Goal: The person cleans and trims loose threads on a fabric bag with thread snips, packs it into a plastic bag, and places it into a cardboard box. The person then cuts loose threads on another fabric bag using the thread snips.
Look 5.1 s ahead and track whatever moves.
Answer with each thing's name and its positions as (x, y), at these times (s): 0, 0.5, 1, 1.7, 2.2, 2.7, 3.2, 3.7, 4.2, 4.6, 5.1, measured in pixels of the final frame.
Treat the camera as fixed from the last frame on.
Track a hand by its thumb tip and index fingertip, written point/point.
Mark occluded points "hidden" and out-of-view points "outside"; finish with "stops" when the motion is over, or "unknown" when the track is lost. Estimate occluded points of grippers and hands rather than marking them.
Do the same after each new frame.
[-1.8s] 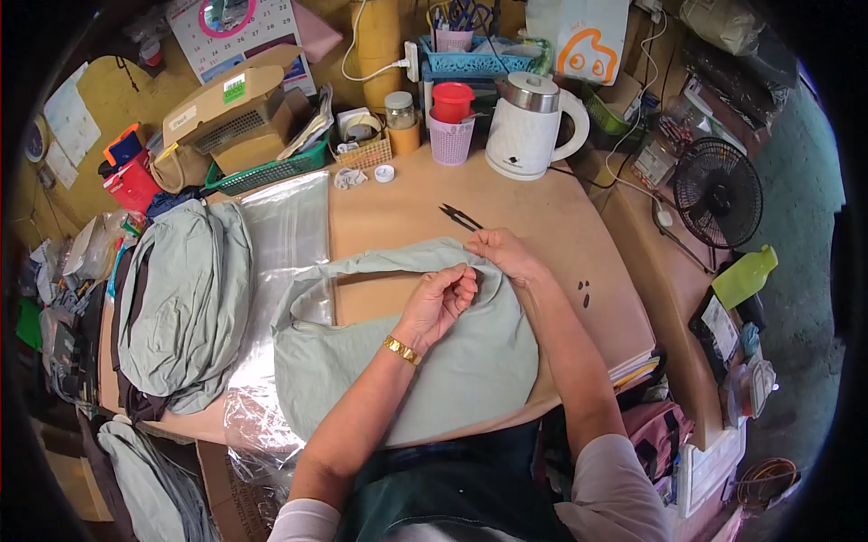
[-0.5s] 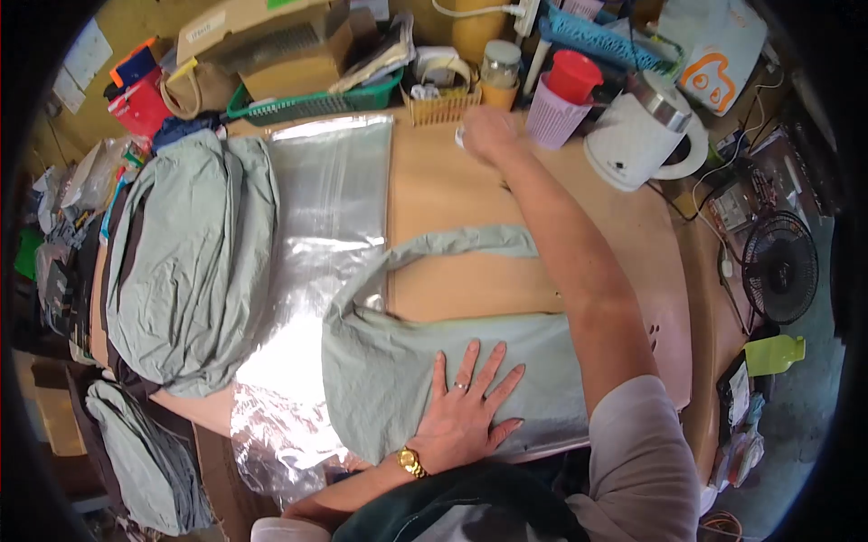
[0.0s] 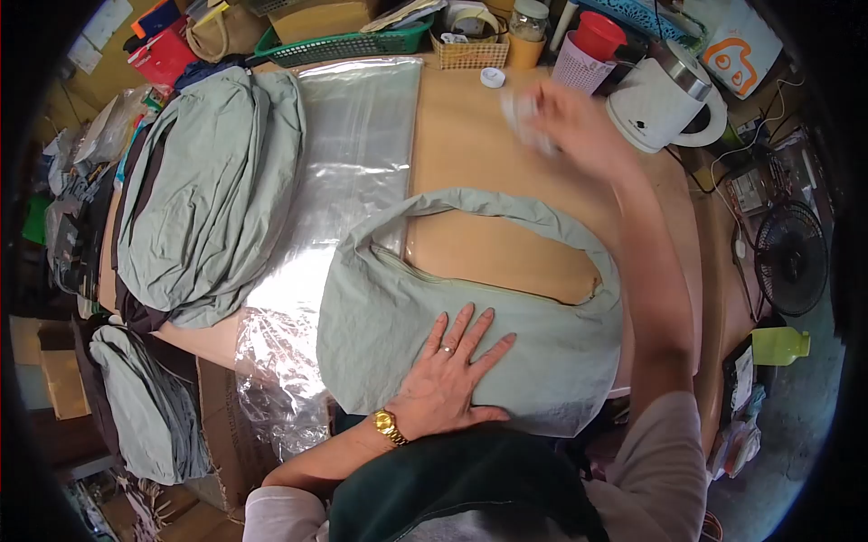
black thread snips: (552, 143) (552, 143) (552, 143) (552, 143) (542, 133) (496, 293) (478, 283) (496, 287) (478, 288) (484, 289) (474, 276)
small white cleaning rag: (523, 122) (474, 317) (543, 333) (523, 339) stops
left hand: (512, 407)/(518, 339) (511, 397)/(509, 340) (515, 396)/(511, 337) (452, 325)/(441, 283) (459, 287)/(457, 274) (456, 265)/(450, 271) (450, 261)/(444, 266) (456, 272)/(451, 271) (456, 270)/(447, 270) (448, 264)/(444, 268) (401, 234)/(408, 252)
right hand: (520, 120)/(515, 117) (489, 313)/(480, 302) (450, 283)/(454, 275) (463, 243)/(466, 244) (547, 127)/(551, 127) (489, 308)/(499, 285) (474, 295)/(488, 274) (487, 298)/(498, 276) (474, 301)/(490, 282) (476, 299)/(495, 282) (471, 286)/(484, 273)

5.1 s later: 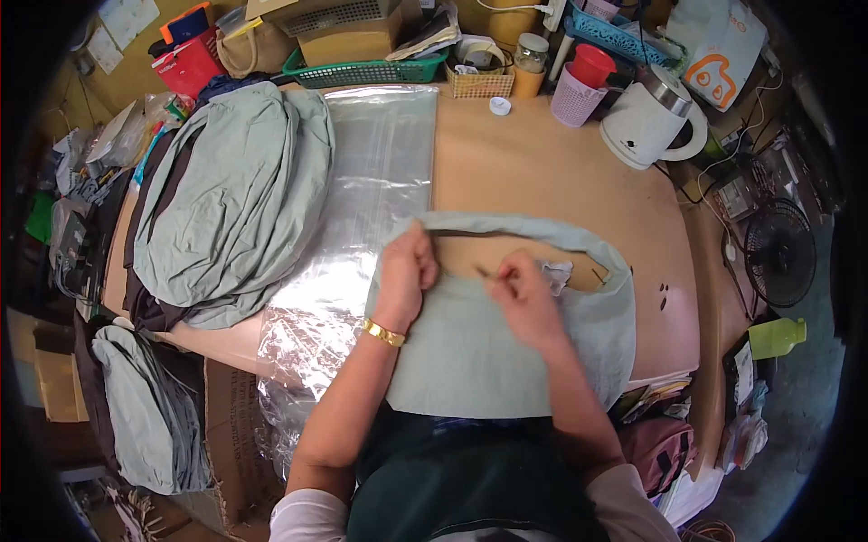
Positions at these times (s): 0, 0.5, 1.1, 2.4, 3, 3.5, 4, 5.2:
pale green fabric shoulder bag: (495, 339) (484, 343) (482, 340) (470, 343) (457, 336) (470, 332) (479, 344) (482, 344)
black thread snips: (491, 276) (544, 187) stops
small white cleaning rag: (556, 276) (556, 276) (525, 294) (498, 248) (497, 239) (501, 240) (511, 285) (531, 287)
left hand: (430, 236)/(434, 253) (515, 390)/(522, 338) (518, 379)/(523, 329) (423, 331)/(387, 277) (416, 275)/(417, 258) (499, 371)/(504, 321) (513, 391)/(515, 333) (516, 389)/(512, 336)
right hand: (490, 284)/(501, 272) (534, 232)/(531, 221) (521, 305)/(515, 298) (511, 270)/(512, 260) (445, 289)/(450, 279) (522, 274)/(511, 266) (502, 310)/(495, 302) (509, 314)/(513, 306)

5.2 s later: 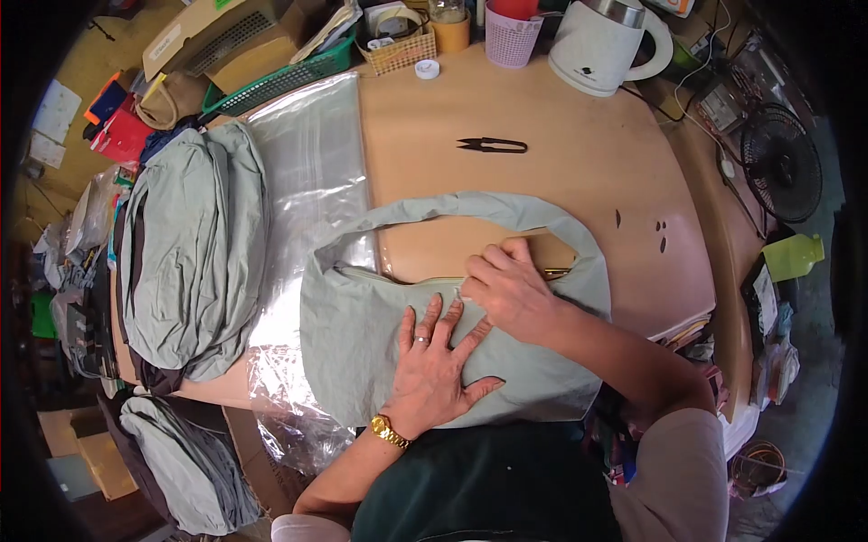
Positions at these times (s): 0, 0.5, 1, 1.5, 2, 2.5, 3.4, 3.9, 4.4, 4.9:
pale green fabric shoulder bag: (454, 341) (461, 351) (468, 359) (465, 356) (468, 356) (467, 356) (472, 356) (496, 391) (501, 377) (504, 377)
small white cleaning rag: (465, 293) (490, 292) (461, 316) (483, 309) (457, 315) (466, 318) (402, 268) (405, 248) (420, 325) hidden
left hand: (503, 382)/(486, 326) (478, 322)/(456, 266) (467, 367)/(461, 325) (463, 370)/(458, 327) (466, 370)/(459, 325) (464, 370)/(457, 326) (467, 372)/(455, 331) (413, 324)/(371, 299) (442, 342)/(384, 294) (442, 343)/(382, 293)
right hand: (476, 303)/(479, 294) (503, 292)/(493, 291) (477, 306)/(467, 312) (500, 300)/(490, 308) (471, 309)/(466, 313) (484, 316)/(478, 315) (414, 260)/(400, 260) (456, 218)/(431, 215) (431, 311)/(426, 310) (451, 247)/(443, 243)

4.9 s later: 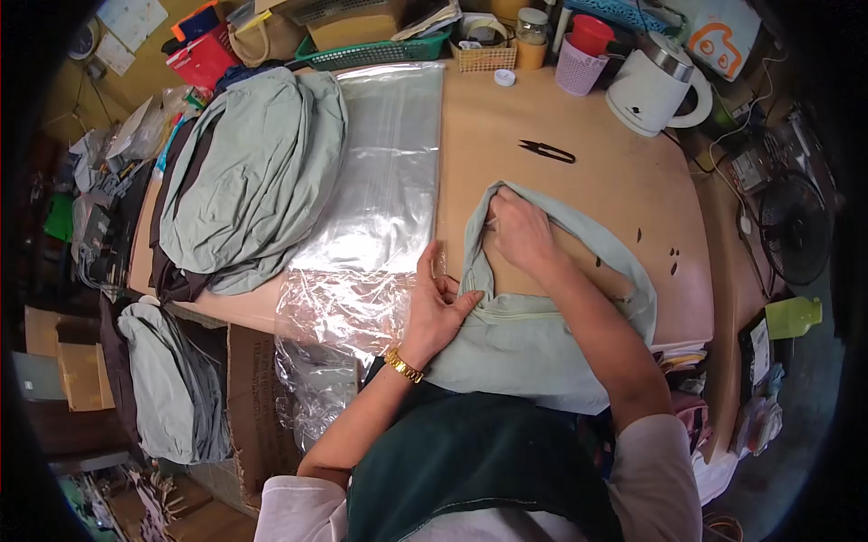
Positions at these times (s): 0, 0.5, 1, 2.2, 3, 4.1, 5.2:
pale green fabric shoulder bag: (522, 341) (524, 340) (454, 327) (449, 330) (537, 265) (538, 257) (527, 273)
small white cleaning rag: hidden hidden hidden (566, 177) (528, 91) stops
left hand: (477, 296)/(435, 243) (584, 330)/(593, 286) (498, 289)/(515, 257) (504, 306)/(511, 276) (442, 309)/(440, 270) (404, 149)/(425, 150) (481, 251)/(463, 202)
right hand: (501, 219)/(494, 215) (606, 252)/(615, 240) (544, 174)/(548, 164) (575, 180)/(575, 176) (595, 308)/(605, 289) (642, 179)/(586, 162) (553, 278)/(573, 230)

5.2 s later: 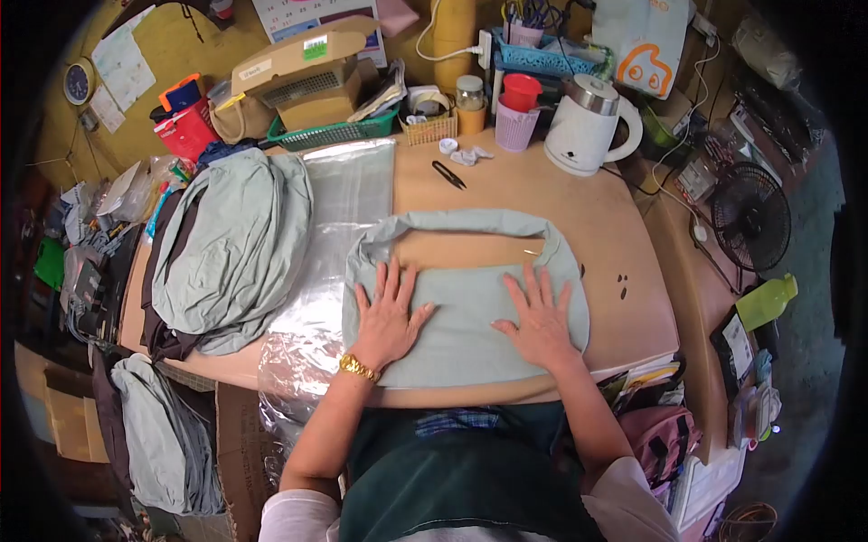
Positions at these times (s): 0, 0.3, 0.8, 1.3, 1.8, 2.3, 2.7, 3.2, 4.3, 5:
pale green fabric shoulder bag: (464, 318) (475, 298) stops
clear plastic bag: hidden hidden (318, 328) (278, 316) (291, 299) (307, 310) (300, 343) (299, 352) (175, 501) (229, 410)
left hand: (430, 306)/(410, 266) (451, 372)/(463, 316) (267, 390)/(260, 385) (295, 356)/(288, 341) (309, 367)/(298, 346) (284, 331)/(280, 316) (291, 385)/(314, 388) (312, 415)/(288, 403) unknown
right hand: (499, 322)/(512, 277) (525, 301)/(537, 261) (449, 313)/(454, 274) (269, 325)/(282, 323) (268, 364)/(264, 358) (336, 385)/(328, 349) (301, 322)/(309, 313) (316, 369)/(317, 364) (228, 427)/(197, 363) (321, 424)/(318, 408)

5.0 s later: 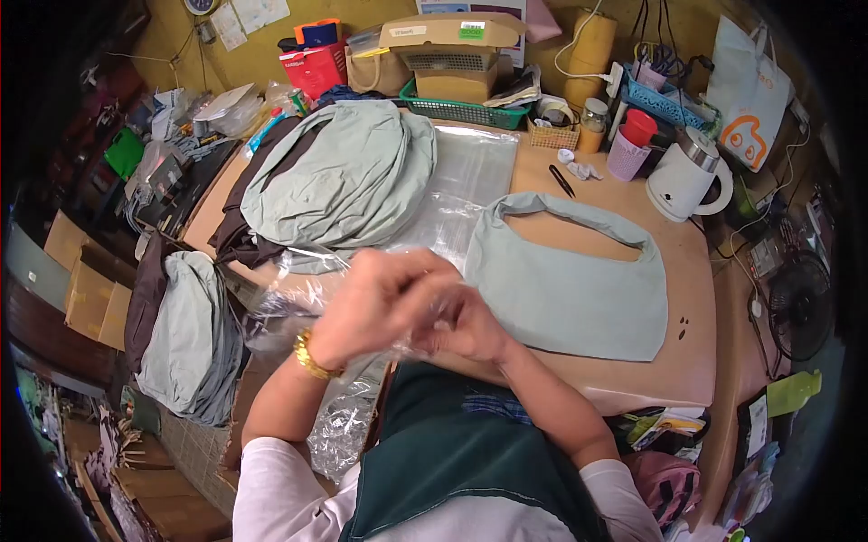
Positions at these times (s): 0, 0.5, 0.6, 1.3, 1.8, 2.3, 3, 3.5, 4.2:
clear plastic bag: (332, 305) (444, 324) (458, 329) (476, 378) (480, 374) (464, 383) (473, 370) (481, 380) (492, 376)
left hand: (443, 278)/(449, 275) (357, 233)/(364, 236) (364, 235)/(372, 237) (485, 299)/(489, 288) (463, 280)/(474, 303) (490, 306)/(503, 323) (474, 284)/(474, 280) (486, 301)/(494, 331) (509, 302)/(504, 305)
right hand: (419, 347)/(419, 332) (568, 327)/(576, 327) (580, 325)/(589, 325) (494, 315)/(501, 304) (497, 313)/(506, 317) (466, 335)/(484, 348) (512, 310)/(519, 315) (482, 309)/(505, 326) (515, 306)/(526, 319)

